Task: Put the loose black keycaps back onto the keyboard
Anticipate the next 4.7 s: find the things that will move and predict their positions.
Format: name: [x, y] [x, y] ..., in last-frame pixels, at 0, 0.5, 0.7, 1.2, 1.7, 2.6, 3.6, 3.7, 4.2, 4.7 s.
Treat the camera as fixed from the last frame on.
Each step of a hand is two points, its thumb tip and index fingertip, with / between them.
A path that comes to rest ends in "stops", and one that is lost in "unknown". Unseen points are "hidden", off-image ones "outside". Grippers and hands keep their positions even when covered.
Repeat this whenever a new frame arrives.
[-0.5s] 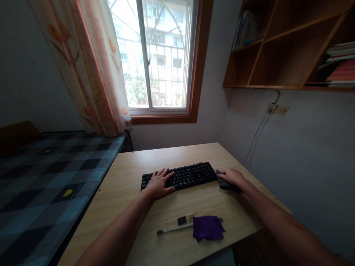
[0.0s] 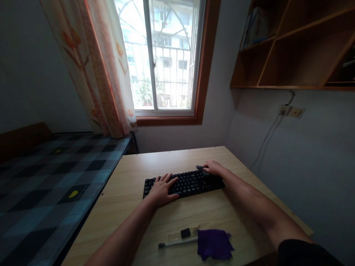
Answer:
black keyboard: [184, 185] [184, 185] [184, 185] [186, 182] [209, 170] [236, 166] [242, 171] stops
dark gray cloth: [209, 173] [241, 186] [242, 199] [225, 209] [225, 209] [225, 209] [229, 199] [231, 198] [237, 202] [281, 224]
right hand: [202, 169]/[203, 170] [234, 176]/[232, 177] [231, 192]/[225, 189] [206, 194]/[197, 177] [223, 183]/[218, 170] [233, 175]/[239, 169] [234, 198]/[230, 177] [241, 195]/[233, 173] [245, 189]/[247, 187] [273, 202]/[271, 198]

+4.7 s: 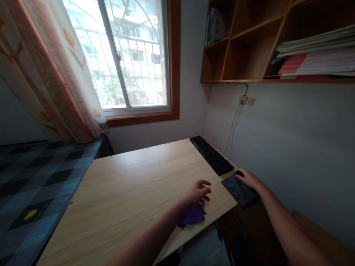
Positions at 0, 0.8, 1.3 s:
left hand: [212, 192]/[210, 186] [165, 221]/[166, 205] [169, 235]/[167, 212]
right hand: [235, 174]/[234, 172] [217, 190]/[210, 187] [198, 219]/[192, 217]

